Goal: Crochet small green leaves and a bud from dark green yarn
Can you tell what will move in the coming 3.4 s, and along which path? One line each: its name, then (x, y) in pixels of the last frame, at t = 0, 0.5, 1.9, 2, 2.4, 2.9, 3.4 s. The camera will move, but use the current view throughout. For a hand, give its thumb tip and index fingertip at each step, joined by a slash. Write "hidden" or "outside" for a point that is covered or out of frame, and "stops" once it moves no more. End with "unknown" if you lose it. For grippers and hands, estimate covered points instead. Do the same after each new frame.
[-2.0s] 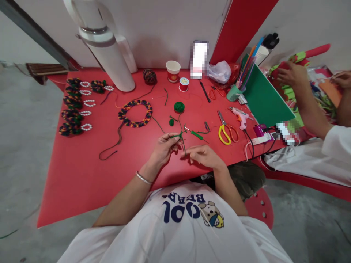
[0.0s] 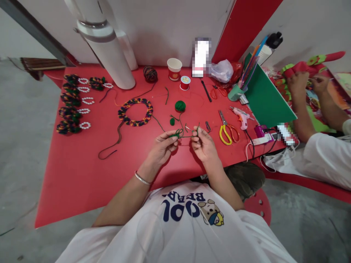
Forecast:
left hand: (179, 138)/(178, 131) (180, 138)/(178, 132) (178, 139)/(181, 134) (179, 139)/(181, 134) (180, 139)/(181, 135) (181, 138)/(180, 136) (182, 140)/(180, 139)
right hand: (196, 128)/(195, 128) (186, 137)/(184, 141) (189, 137)/(186, 141) (189, 136)/(185, 140) (190, 136)/(188, 137) (189, 133)/(186, 135) (185, 137)/(186, 139)

